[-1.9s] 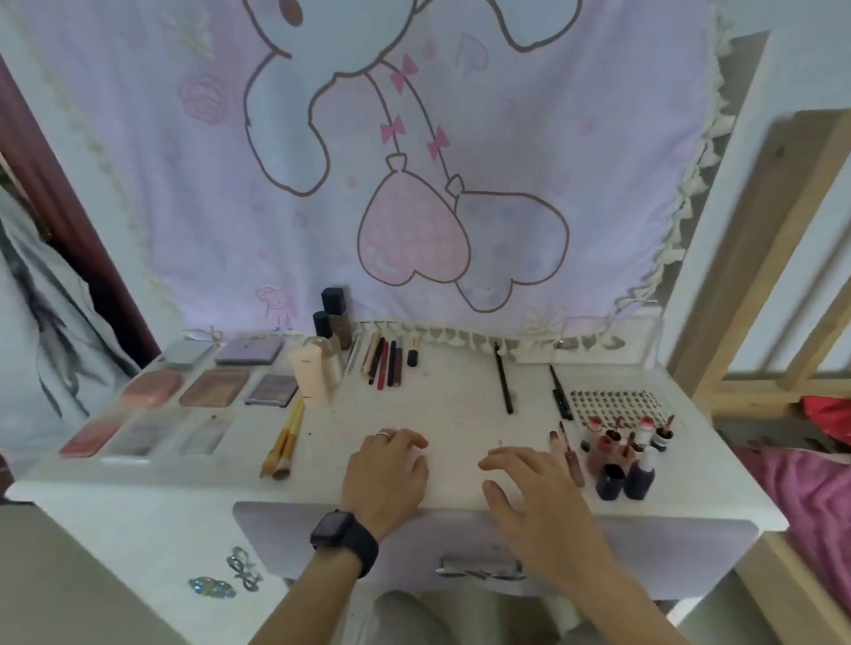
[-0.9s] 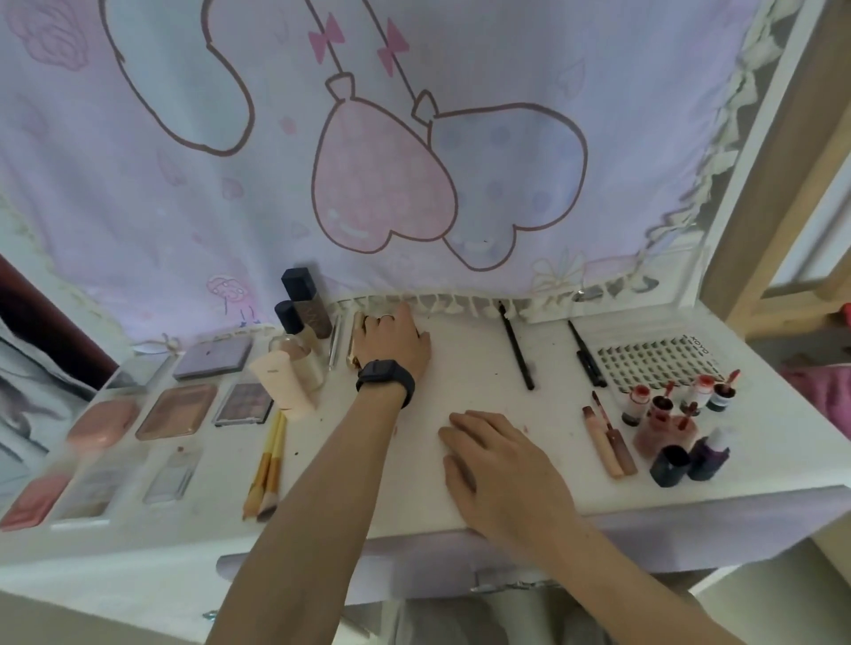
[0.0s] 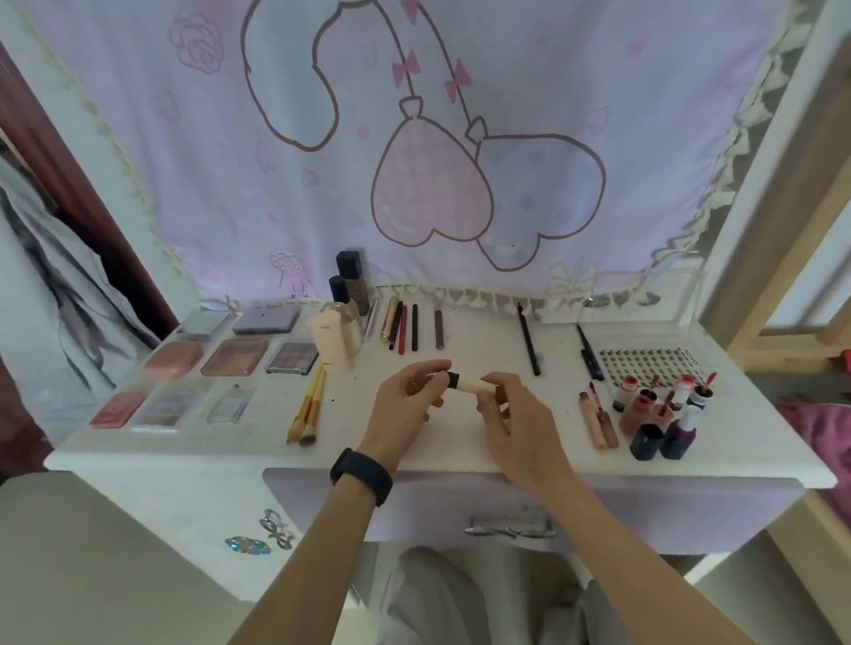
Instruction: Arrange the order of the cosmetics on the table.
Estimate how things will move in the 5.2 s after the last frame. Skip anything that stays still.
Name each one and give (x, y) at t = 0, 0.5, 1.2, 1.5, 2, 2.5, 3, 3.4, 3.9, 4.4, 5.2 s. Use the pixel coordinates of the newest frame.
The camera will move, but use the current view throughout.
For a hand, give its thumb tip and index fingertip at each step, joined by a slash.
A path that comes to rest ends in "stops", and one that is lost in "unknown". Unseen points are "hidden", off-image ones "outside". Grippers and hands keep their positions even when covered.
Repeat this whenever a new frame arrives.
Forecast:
cream lip gloss tube: (472, 384) (474, 384) (489, 403) (486, 405) (482, 391) (479, 382) (476, 381) (477, 381) (478, 382) (479, 381) (470, 378)
black lip gloss cap with wand: (452, 380) (458, 363) (499, 402) (494, 405) (498, 393) (499, 382) (499, 381) (499, 381) (502, 383) (502, 382) (511, 379)
left hand: (444, 374)/(449, 362) (466, 373)/(465, 367) (479, 371)/(474, 408) (479, 381)/(476, 419) (473, 370)/(485, 385) (464, 376)/(470, 370) (460, 376)/(466, 369) (461, 377)/(468, 369) (460, 377)/(468, 372) (459, 376)/(467, 371) (451, 372)/(460, 369)
right hand: (483, 392)/(480, 382) (481, 391)/(472, 396) (511, 379)/(496, 423) (508, 380)/(504, 424) (507, 373)/(508, 415) (502, 383)/(499, 375) (511, 386)/(506, 371) (509, 383)/(505, 373) (509, 388)/(508, 370) (505, 380)/(507, 363) (516, 383)/(512, 370)

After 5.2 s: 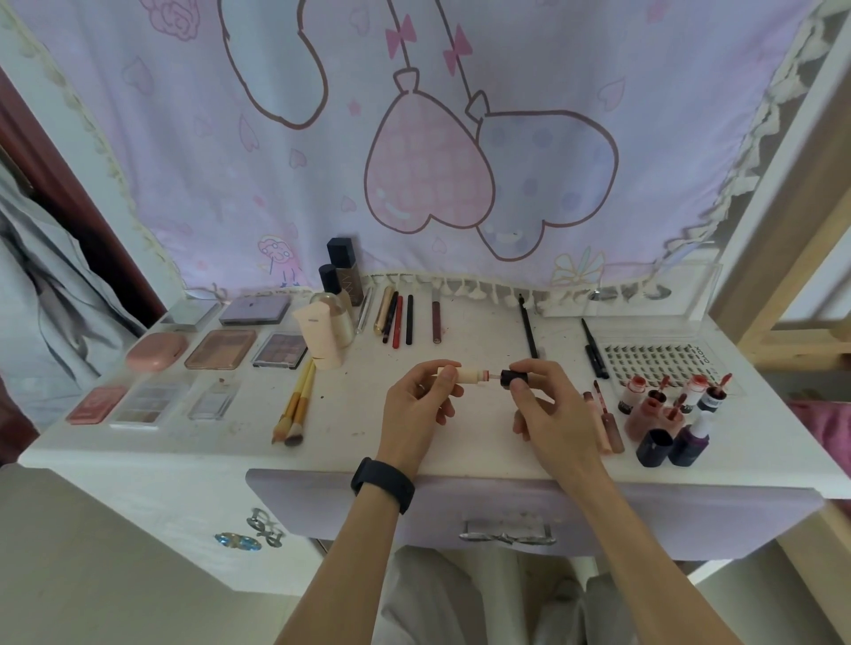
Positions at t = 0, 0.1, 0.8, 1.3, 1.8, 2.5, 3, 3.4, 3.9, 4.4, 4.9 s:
cream lip gloss tube: (467, 376) (466, 377) (456, 370) (461, 375) (439, 354) (630, 346) (759, 386) hidden hidden hidden hidden
black lip gloss cap with wand: (511, 379) (510, 380) (508, 379) (507, 384) (520, 366) (808, 461) (804, 445) (748, 423) (734, 421) stops
left hand: (447, 370)/(456, 367) (445, 369)/(455, 367) (434, 367)/(446, 362) (440, 368)/(450, 365) (439, 365)/(433, 368) (637, 354)/(637, 347) (768, 393)/(764, 371) (725, 403)/(714, 387) (716, 400)/(711, 387) (712, 396)/(705, 386) (731, 397)/(721, 382)
right hand: (516, 382)/(513, 369) (514, 385)/(508, 367) (512, 382)/(502, 371) (517, 379)/(501, 386) (530, 367)/(521, 362) (820, 464)/(766, 456) (797, 445)/(801, 440) (743, 426)/(743, 418) (727, 421)/(730, 417) (730, 420)/(723, 415) (731, 429)/(734, 416)

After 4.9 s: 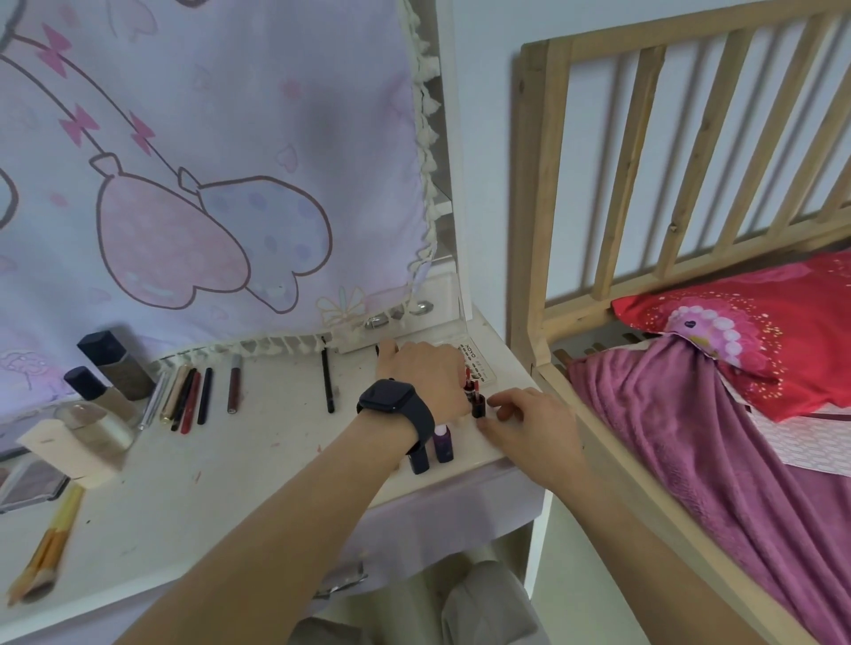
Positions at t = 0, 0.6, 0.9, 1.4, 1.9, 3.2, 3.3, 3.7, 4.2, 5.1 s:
slim reddish-brown lip gloss tube: (234, 390) (234, 390) (234, 390) (234, 390) (232, 374) (260, 460) (262, 463) (258, 468) (247, 463) (240, 462)
white lip gloss cap with long red wand: (235, 360) (235, 360) (235, 360) (235, 360) hidden (304, 444) (304, 448) (299, 453) (300, 444) (297, 445)
left hand: (461, 390)/(455, 379) (309, 416)/(310, 417) (214, 485)/(227, 475) (208, 402)/(208, 398) (215, 385)/(212, 389) (241, 467)/(242, 460) (241, 470)/(245, 463) (237, 474)/(254, 460) (239, 472)/(243, 454) (233, 469)/(236, 452)
right hand: (479, 415)/(485, 401) (394, 438)/(382, 427) (273, 498)/(265, 479) (250, 485)/(267, 464) (248, 483)/(263, 461) (261, 431)/(293, 474) (267, 431)/(295, 472) (266, 441)/(278, 477) (263, 443)/(273, 424) (268, 445)/(269, 432)

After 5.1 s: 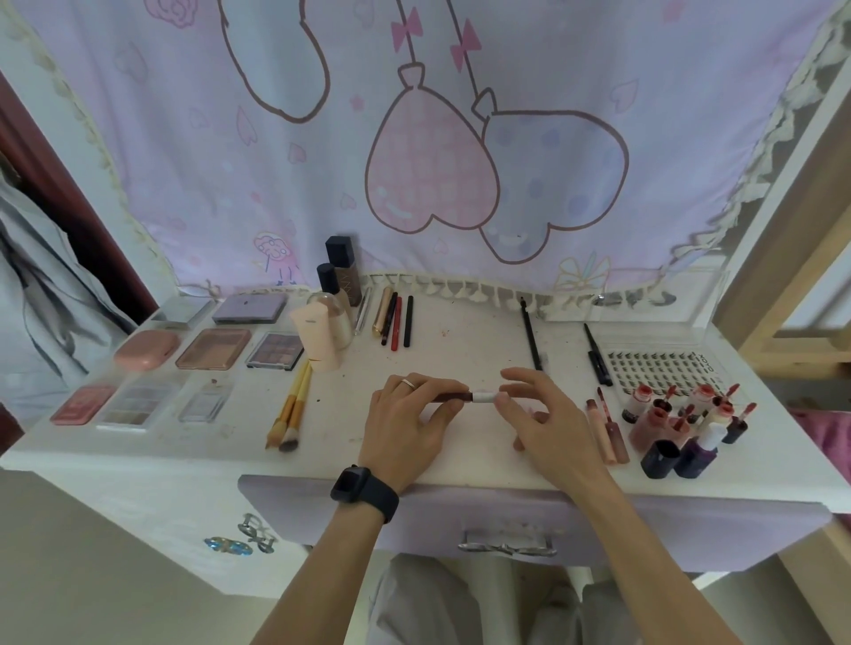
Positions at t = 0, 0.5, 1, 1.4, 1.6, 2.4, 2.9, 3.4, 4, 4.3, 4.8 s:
slim reddish-brown lip gloss tube: (455, 396) (454, 395) (461, 398) (462, 400) (453, 398) (426, 387) (423, 382) (479, 411) (545, 434) (551, 438) (556, 439)
white lip gloss cap with long red wand: (487, 396) (486, 396) (492, 399) (501, 400) (507, 397) (543, 404) (558, 416) (572, 461) (599, 453) (586, 451) (571, 448)
left hand: (456, 401)/(463, 387) (455, 398)/(462, 387) (454, 397)/(463, 387) (454, 394)/(458, 392) (449, 386)/(455, 389) (424, 370)/(441, 375) (432, 365)/(444, 369) (475, 414)/(485, 399) (560, 429)/(541, 422) (580, 435)/(547, 419) (559, 454)/(558, 421)
right hand: (501, 392)/(502, 379) (502, 380)/(499, 393) (507, 387)/(498, 395) (508, 385)/(497, 398) (513, 390)/(505, 396) (550, 406)/(543, 402) (570, 426)/(564, 415) (592, 491)/(577, 471) (599, 489)/(603, 467) (574, 490)/(594, 467) (579, 495)/(587, 471)

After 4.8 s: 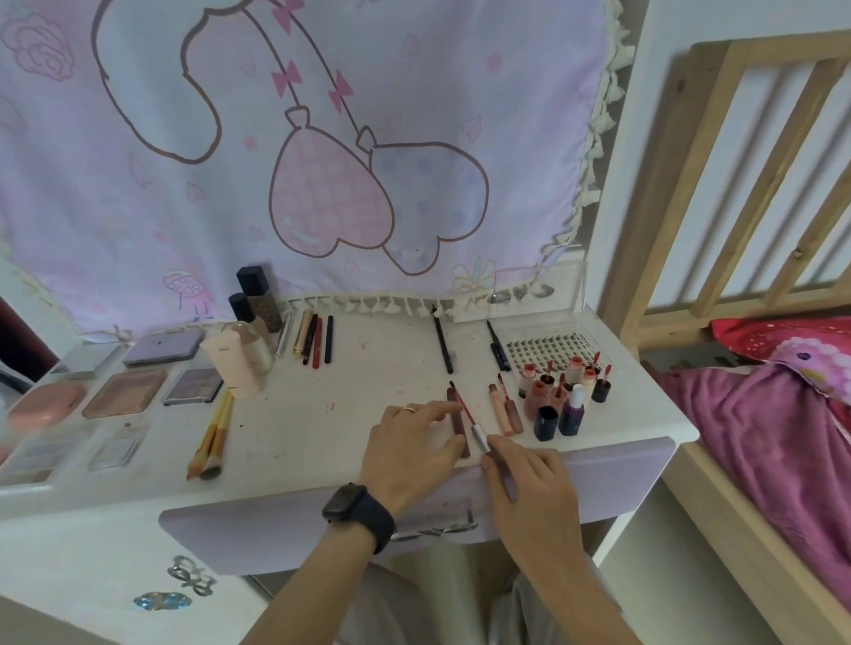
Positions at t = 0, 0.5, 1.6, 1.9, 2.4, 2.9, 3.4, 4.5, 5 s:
slim reddish-brown lip gloss tube: (457, 420) (471, 416) (474, 409) stops
white lip gloss cap with long red wand: (475, 427) (483, 423) (485, 415) (482, 414) stops
left hand: (462, 433)/(460, 405) (479, 448)/(476, 411) (481, 433)/(478, 412) (481, 436)/(478, 417) (481, 435)/(477, 416) (482, 432)/(476, 418) (485, 426)/(476, 414) (335, 365)/(329, 347) (324, 337)/(318, 345)
right hand: (484, 467)/(491, 445) (492, 464)/(495, 444) (494, 463)/(496, 439) (496, 465)/(495, 439) (493, 462)/(488, 438) (493, 444)/(486, 425) (496, 451)/(487, 429) (370, 412)/(376, 394) (371, 414)/(376, 380)

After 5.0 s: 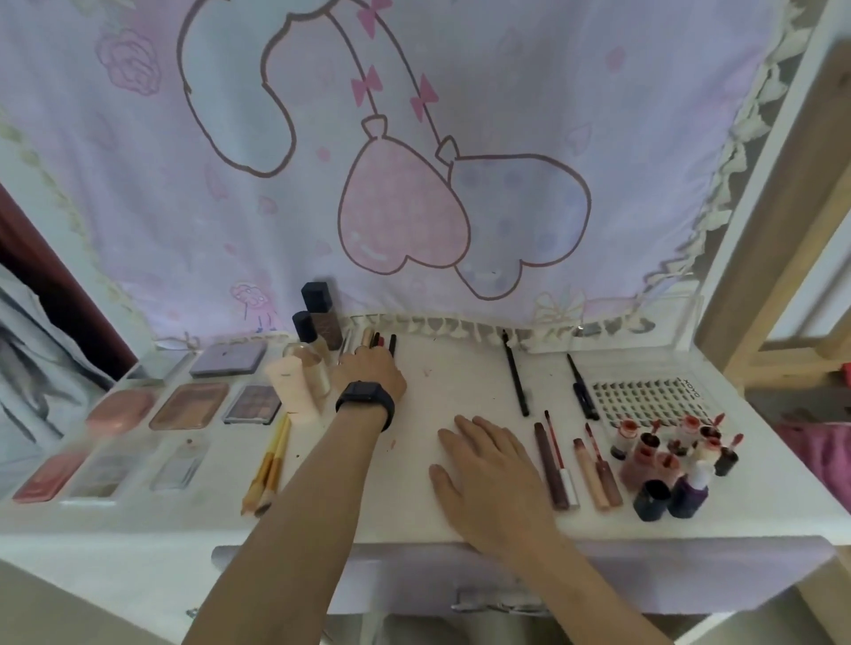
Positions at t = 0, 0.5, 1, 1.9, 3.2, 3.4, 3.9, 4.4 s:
black makeup pencil: (392, 346) (420, 370) (421, 452) (387, 430) (512, 385) (521, 372) (562, 373) (545, 384)
black pencil cap: hidden hidden hidden (468, 465) (531, 418) (541, 401) hidden hidden
left hand: (385, 362)/(378, 369) (396, 395)/(396, 394) (388, 439)/(396, 447) (341, 414)/(361, 459) (524, 401)/(514, 425) (534, 387)/(525, 415) (497, 391)/(494, 373) (508, 395)/(529, 374)
right hand: (436, 462)/(442, 419) (446, 440)/(458, 407) (449, 444)/(448, 468) (475, 464)/(463, 477) (519, 396)/(508, 404) (525, 382)/(509, 398) (568, 372)/(577, 373) (544, 387)/(562, 387)

